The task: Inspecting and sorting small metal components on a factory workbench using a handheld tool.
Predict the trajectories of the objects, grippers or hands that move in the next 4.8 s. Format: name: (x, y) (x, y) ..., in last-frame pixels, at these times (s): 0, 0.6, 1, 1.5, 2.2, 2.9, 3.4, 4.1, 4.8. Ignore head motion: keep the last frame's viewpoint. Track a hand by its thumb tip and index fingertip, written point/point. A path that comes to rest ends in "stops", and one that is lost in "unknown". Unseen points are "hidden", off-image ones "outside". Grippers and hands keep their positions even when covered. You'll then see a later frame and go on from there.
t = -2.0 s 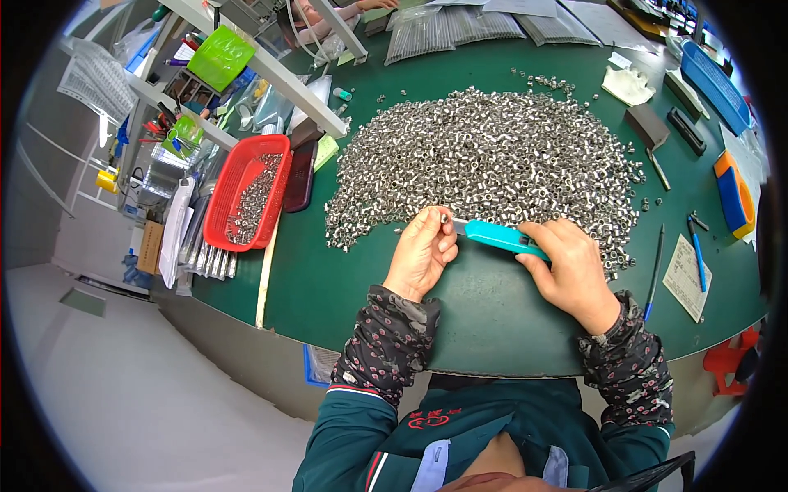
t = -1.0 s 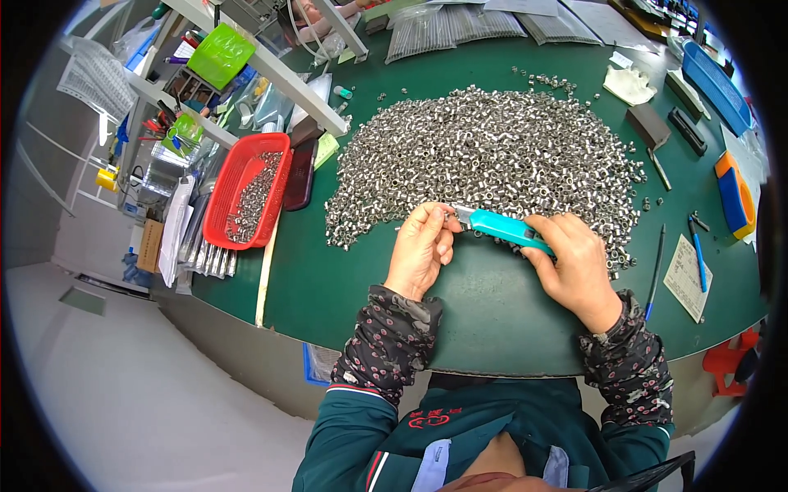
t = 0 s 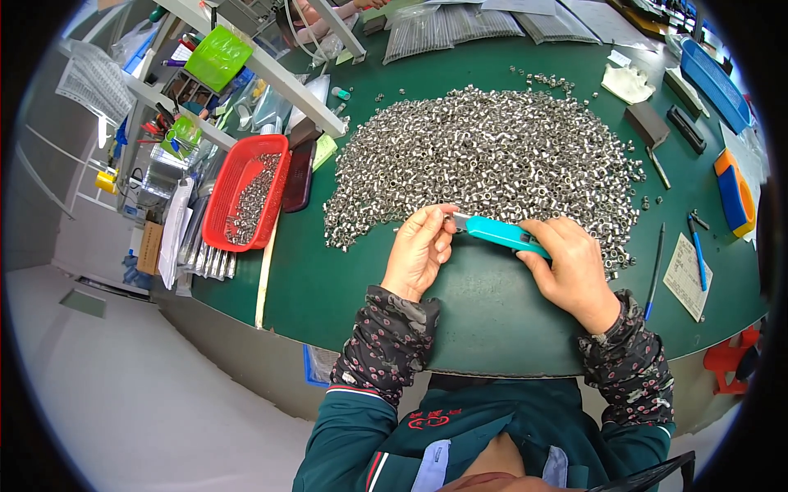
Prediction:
small metal ring: (447, 215) (446, 215) (450, 218) (446, 220) (445, 213) (446, 220) (447, 222) (446, 224) (454, 239)
left hand: (435, 209)/(451, 208) (437, 211)/(445, 210) (441, 213)/(447, 216) (438, 211)/(445, 227) (434, 208)/(443, 213) (438, 211)/(444, 218) (436, 209)/(445, 222) (439, 209)/(446, 227) (453, 219)/(451, 242)

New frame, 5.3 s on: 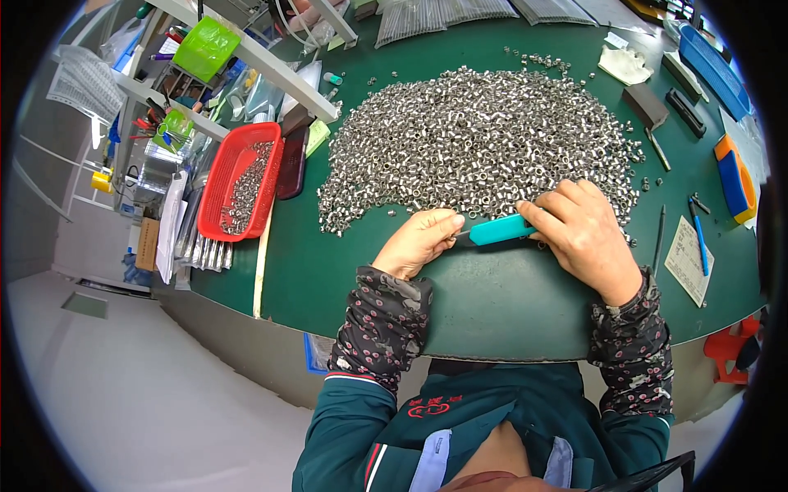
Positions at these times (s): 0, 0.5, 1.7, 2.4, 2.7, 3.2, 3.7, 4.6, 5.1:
teal utility knife: (506, 229) (507, 229) (500, 217) (500, 216) (501, 216) (501, 216) (501, 216) (522, 186) (514, 196)
small metal ring: (458, 232) (463, 240) (446, 203) (447, 204) (446, 204) (447, 205) (446, 206) hidden hidden
left hand: (463, 214)/(453, 237) (469, 222)/(461, 243) (438, 196)/(444, 197) (437, 194)/(445, 201) (438, 196)/(446, 203) (439, 195)/(447, 206) (439, 194)/(448, 209) (459, 215)/(457, 212) (464, 213)/(459, 210)
right hand: (548, 228)/(532, 209) (552, 229)/(535, 209) (526, 236)/(524, 210) (529, 236)/(527, 203) (530, 234)/(528, 203) (532, 234)/(528, 204) (532, 234)/(529, 203) (556, 213)/(556, 182) (546, 222)/(544, 190)

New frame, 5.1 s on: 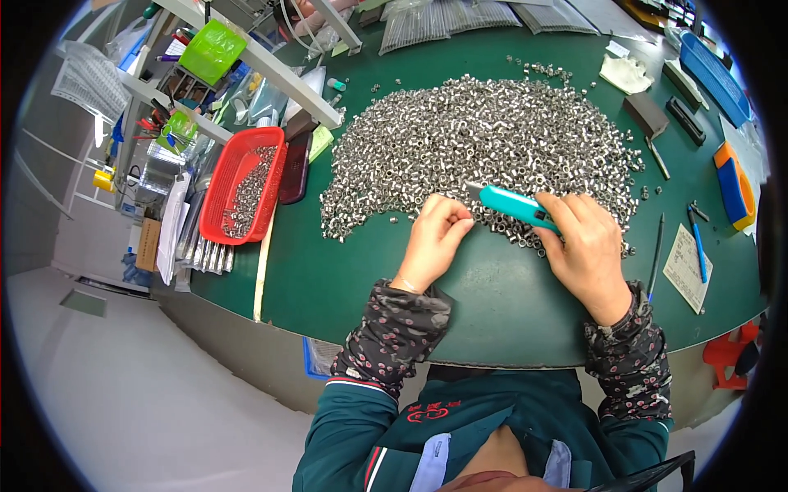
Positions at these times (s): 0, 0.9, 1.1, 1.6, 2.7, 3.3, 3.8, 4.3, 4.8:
teal utility knife: (516, 207) (498, 229) stops
left hand: (466, 223)/(462, 219) (435, 202)/(446, 205) (438, 203)/(449, 210) (435, 199)/(446, 197) (436, 201)/(449, 200) (440, 203)/(447, 195) (445, 207)/(451, 197) stops
right hand: (547, 232)/(546, 201) (526, 251)/(524, 224) (527, 251)/(525, 225) (529, 244)/(530, 216) (527, 249)/(525, 223) stops

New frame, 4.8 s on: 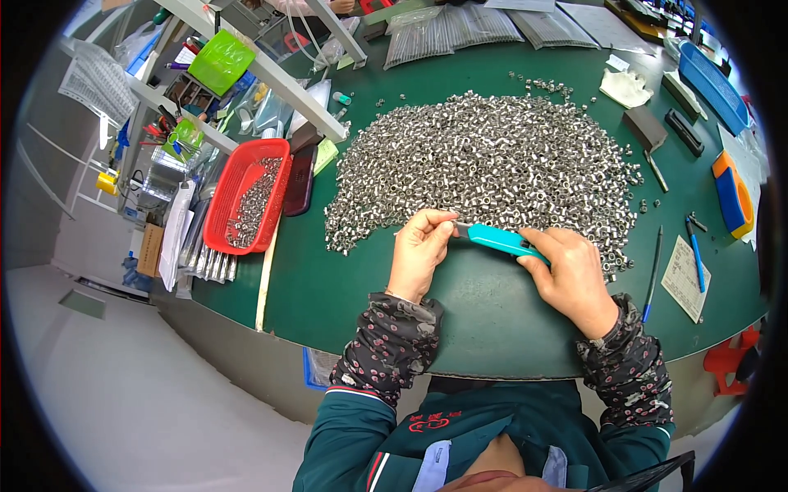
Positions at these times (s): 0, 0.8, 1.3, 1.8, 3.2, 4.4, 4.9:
small metal ring: (454, 223) (450, 220) (452, 223) (449, 217) (447, 226) (447, 245) (454, 262)
left hand: (448, 224)/(454, 215) (444, 221)/(451, 212) (447, 223)/(454, 217) (441, 217)/(449, 209) (440, 218)/(450, 222) (445, 229)/(450, 247) (456, 247)/(453, 267)

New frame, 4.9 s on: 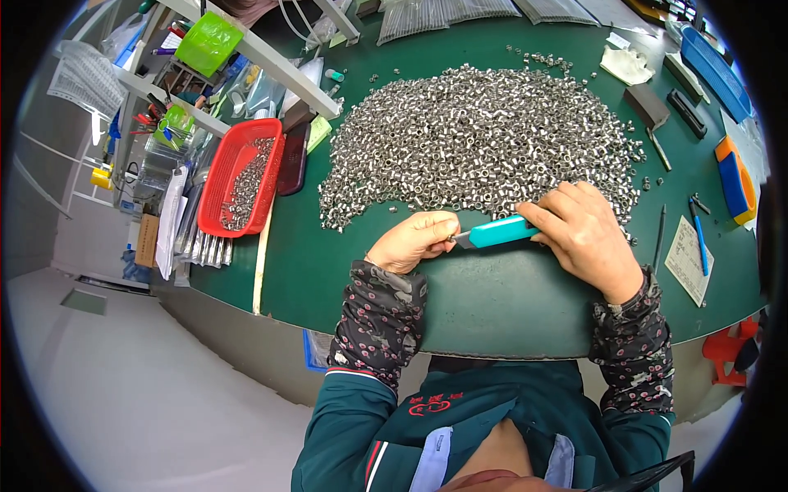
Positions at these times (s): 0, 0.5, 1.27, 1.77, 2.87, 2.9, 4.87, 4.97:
teal utility knife: (505, 230) (509, 232) (505, 214) (503, 218) (506, 210) (506, 209) (499, 246) (499, 246)
small metal ring: (452, 237) (461, 249) (448, 199) (451, 204) (451, 204) (450, 203) (431, 193) (432, 193)
left hand: (454, 222)/(451, 242) (469, 233)/(461, 255) (441, 199)/(444, 191) (443, 201)/(446, 195) (440, 201)/(450, 201) (439, 199)/(449, 200) (420, 184)/(438, 185) (420, 184)/(438, 186)
right hand: (540, 237)/(532, 212) (553, 230)/(538, 210) (534, 235)/(531, 202) (528, 237)/(522, 211) (538, 230)/(530, 195) (538, 230)/(530, 195) (527, 259)/(523, 236) (527, 259)/(523, 236)

